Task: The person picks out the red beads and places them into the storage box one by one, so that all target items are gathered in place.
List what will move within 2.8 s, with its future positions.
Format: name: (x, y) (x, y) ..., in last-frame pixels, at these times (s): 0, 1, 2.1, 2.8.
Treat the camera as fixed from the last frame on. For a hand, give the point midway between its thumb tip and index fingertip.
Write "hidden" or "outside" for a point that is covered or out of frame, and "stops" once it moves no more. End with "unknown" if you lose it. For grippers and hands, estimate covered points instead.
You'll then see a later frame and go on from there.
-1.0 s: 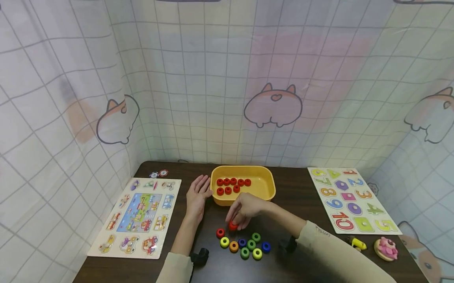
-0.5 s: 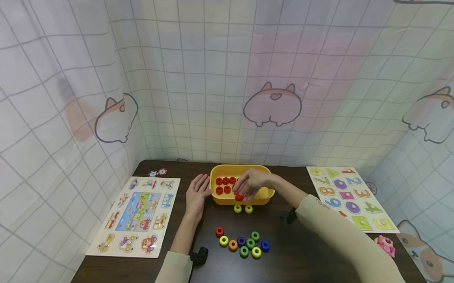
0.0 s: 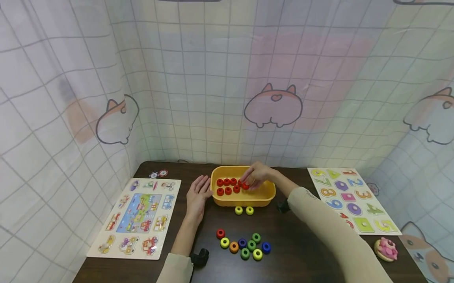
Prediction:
red bead: (221, 233) (221, 233) (231, 212) (252, 186)
right hand: (243, 180) (220, 215) (228, 204) (250, 180)

